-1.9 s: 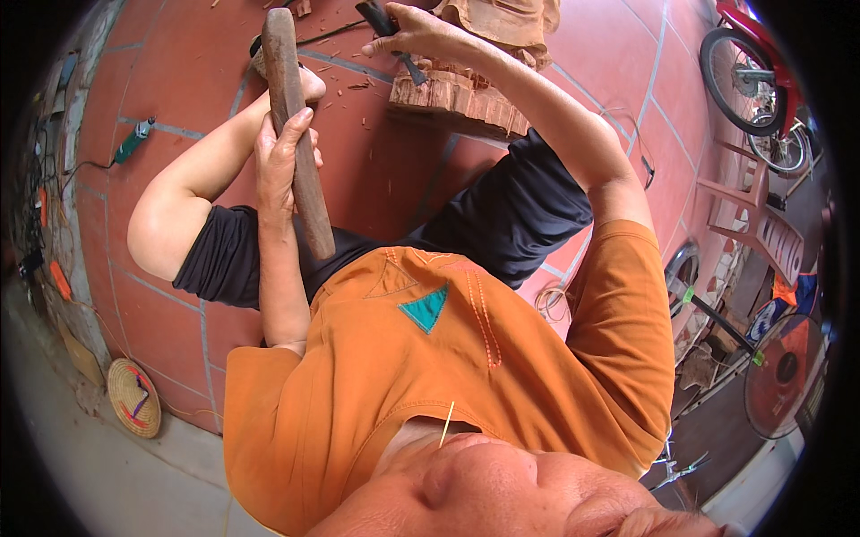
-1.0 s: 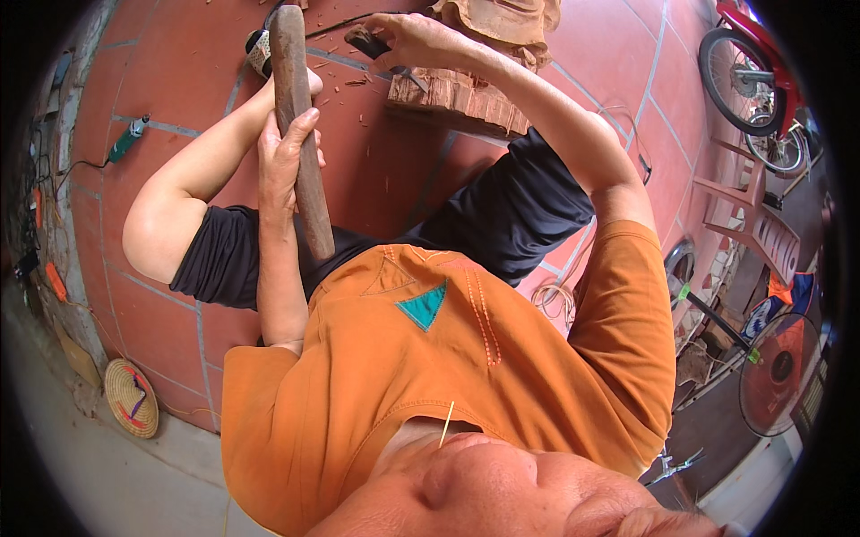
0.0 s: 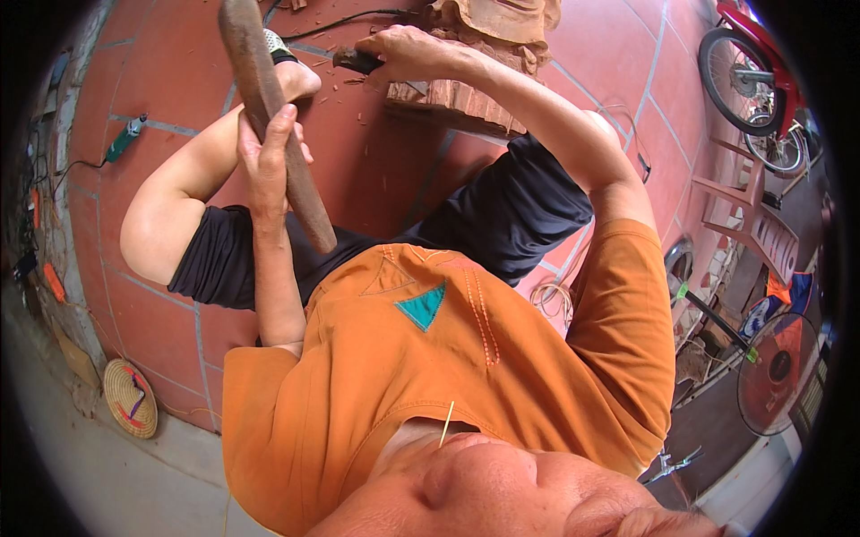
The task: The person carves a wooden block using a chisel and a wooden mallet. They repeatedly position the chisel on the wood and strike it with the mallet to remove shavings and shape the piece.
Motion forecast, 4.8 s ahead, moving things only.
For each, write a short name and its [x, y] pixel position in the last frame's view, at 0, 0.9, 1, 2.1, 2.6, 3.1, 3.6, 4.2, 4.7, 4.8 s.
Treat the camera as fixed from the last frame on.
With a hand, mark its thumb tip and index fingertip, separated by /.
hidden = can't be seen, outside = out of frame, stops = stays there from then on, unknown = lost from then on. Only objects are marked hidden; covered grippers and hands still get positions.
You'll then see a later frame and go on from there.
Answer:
long wooden mallet: [274, 124] [255, 135] [220, 127] [271, 122] [277, 132] [286, 135] stops
left hand: [295, 106]/[286, 100] [264, 111]/[262, 98] [239, 104]/[237, 98] [301, 110]/[296, 110] [290, 107]/[289, 108] [302, 111]/[298, 110] [299, 111]/[296, 112] [302, 111]/[297, 109] stops

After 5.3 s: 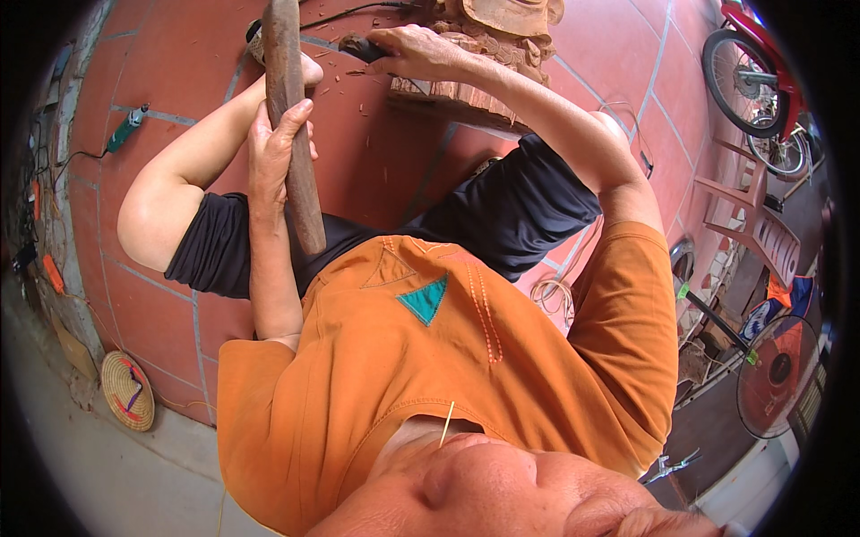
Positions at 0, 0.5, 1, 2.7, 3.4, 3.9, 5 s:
long wooden mallet: [289, 121] [315, 134] [314, 139] [279, 143] [283, 137] [283, 136] [301, 128]
black-handled chisel: [378, 56] [379, 68] [375, 73] [376, 70] [394, 45] [383, 51] [378, 57]
left hand: [306, 99]/[300, 98] [331, 117]/[322, 109] [327, 121]/[318, 120] [285, 114]/[290, 113] [293, 109]/[294, 115] [294, 109]/[295, 115] [310, 105]/[310, 109]
right hand: [366, 74]/[365, 48] [364, 84]/[364, 61] [367, 86]/[366, 67] [365, 81]/[378, 67] [370, 44]/[383, 32] [366, 60]/[371, 43] [372, 71]/[375, 55]

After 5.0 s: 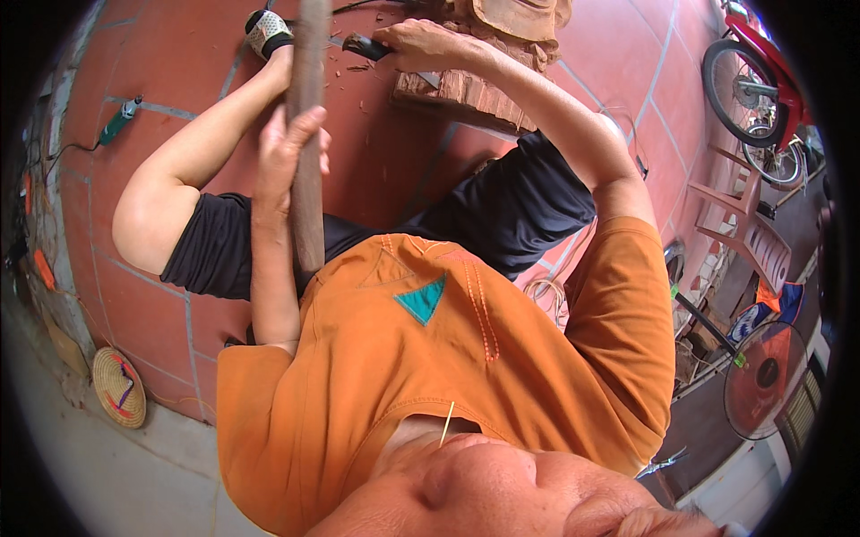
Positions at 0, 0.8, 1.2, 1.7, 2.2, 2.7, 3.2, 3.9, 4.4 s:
long wooden mallet: [305, 128] [315, 128] [261, 115] [295, 123] [305, 127] [294, 125] [295, 127] [292, 123] [322, 127]
black-handled chisel: [384, 55] [385, 57] [386, 57] [382, 58] [371, 55] [393, 46] [400, 34] [393, 40] [388, 46]
left hand: [316, 104]/[315, 107] [317, 103]/[311, 106] [272, 92]/[273, 86] [307, 95]/[311, 96] [320, 99]/[319, 100] [308, 100]/[305, 106] [307, 99]/[304, 106] [308, 98]/[304, 105] [343, 108]/[334, 107]
right hand: [377, 69]/[381, 53] [380, 72]/[386, 53] [372, 70]/[385, 53] [359, 70]/[378, 55] [352, 63]/[370, 53] [370, 55]/[387, 41] [383, 32]/[393, 28] [372, 51]/[389, 35] [371, 59]/[386, 44]

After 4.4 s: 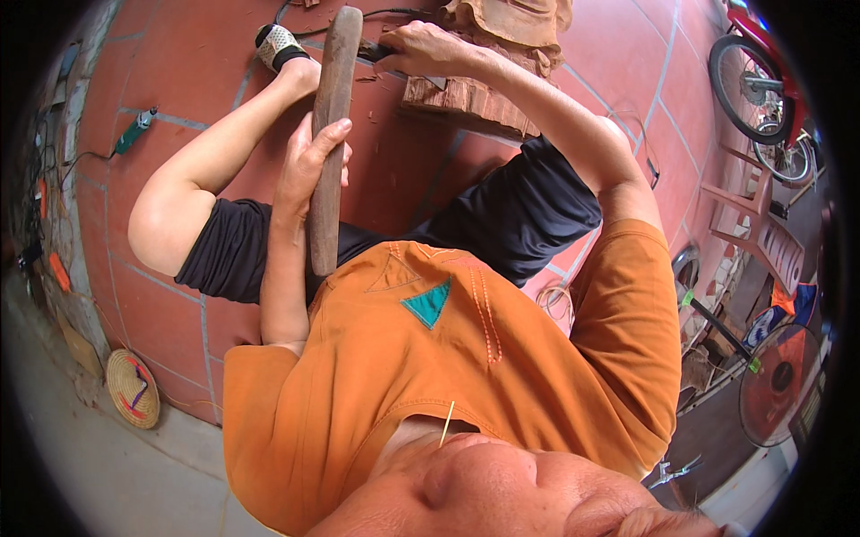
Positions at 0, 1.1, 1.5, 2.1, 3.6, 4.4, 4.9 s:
long wooden mallet: [328, 138] [314, 133] [310, 137] [214, 96] [460, 13] [458, 33] [452, 41]
black-handled chisel: [390, 58] [386, 62] [380, 62] [498, 39] [487, 76] stops
left hand: [347, 119]/[339, 119] [328, 109]/[330, 111] [321, 109]/[324, 110] [229, 24]/[279, 20] [447, 34]/outside [445, 63]/[443, 15] [435, 67]/[434, 23]
right hand: [374, 71]/[388, 56] [369, 74]/[383, 58] [360, 75]/[375, 64] [501, 22]/[492, 8] [472, 73]/[485, 63] stops

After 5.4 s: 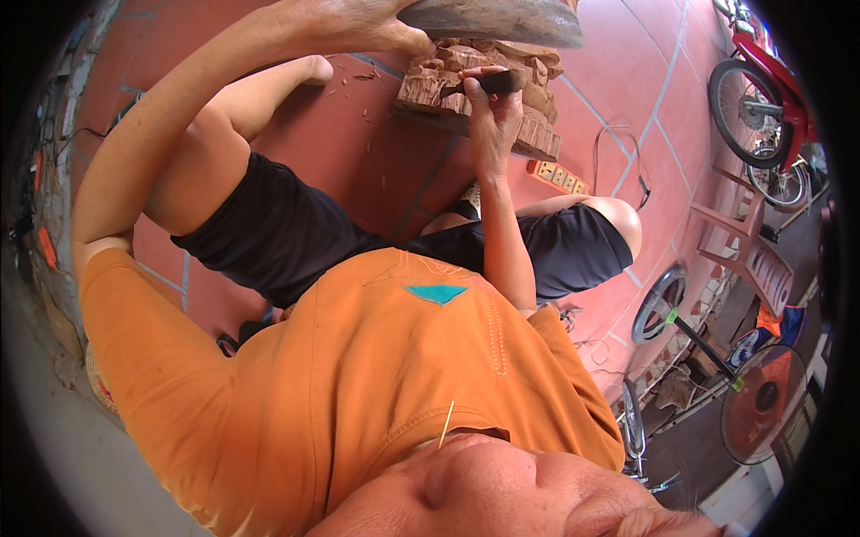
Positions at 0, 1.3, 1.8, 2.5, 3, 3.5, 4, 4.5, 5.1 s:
long wooden mallet: [437, 16] [445, 40] [436, 29] [438, 57] [446, 36] [432, 16] outside outside outside
black-handled chisel: [485, 85] [482, 82] [480, 86] [475, 86] [484, 76] [500, 81] [418, 98] [414, 67] [496, 35]
left hand: [425, 45]/[414, 5] [420, 71]/[422, 23] [424, 60]/[416, 13] [429, 84]/[422, 36] [425, 66]/[423, 20] [422, 47]/[405, 6] [377, 8]/outside [378, 11]/outside [382, 2]/outside
right hand: [473, 79]/[482, 72] [466, 79]/[480, 71] [459, 84]/[470, 77] [454, 79]/[473, 68] [473, 70]/[484, 63] [512, 72]/[521, 71] [420, 103]/[418, 82] [429, 74]/[426, 66] [455, 31]/[462, 32]

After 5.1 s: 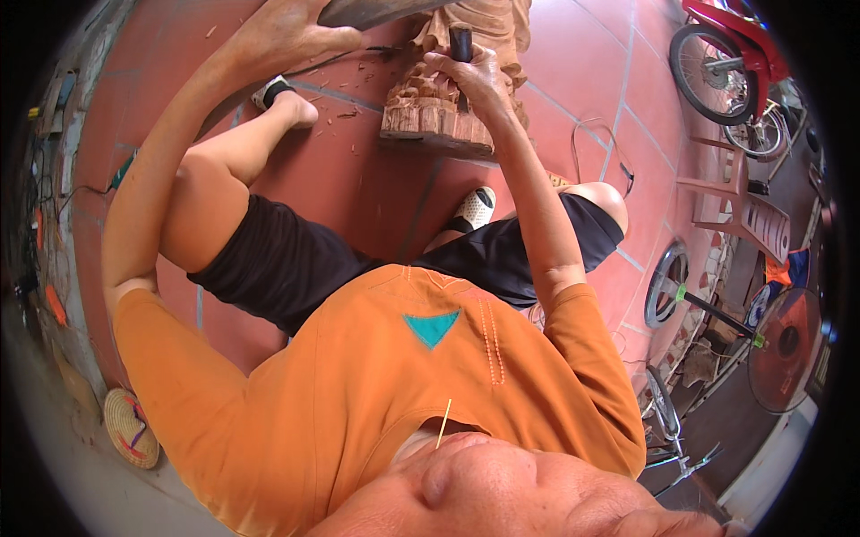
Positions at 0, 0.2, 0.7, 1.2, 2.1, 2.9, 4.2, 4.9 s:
long wooden mallet: [336, 13] [329, 21] [239, 97] [360, 33] [337, 33] [371, 31] [461, 78] [466, 86]
black-handled chisel: [461, 56] [442, 60] [446, 72] [462, 86] [477, 116] [480, 108] [472, 113] [473, 117]
left hand: [361, 41]/outside [360, 42]/[347, 1] [355, 48]/[345, 11] [351, 54]/[341, 19] [352, 62]/[342, 25] [389, 60]/[390, 12] [455, 102]/[483, 58] [466, 108]/[490, 70]
right hand: [425, 59]/[431, 59] [413, 73]/[418, 63] [423, 65]/[439, 61] [453, 65]/[464, 65] [480, 101]/[484, 98] [471, 96]/[481, 93] [459, 102]/[467, 92] [462, 99]/[465, 95]

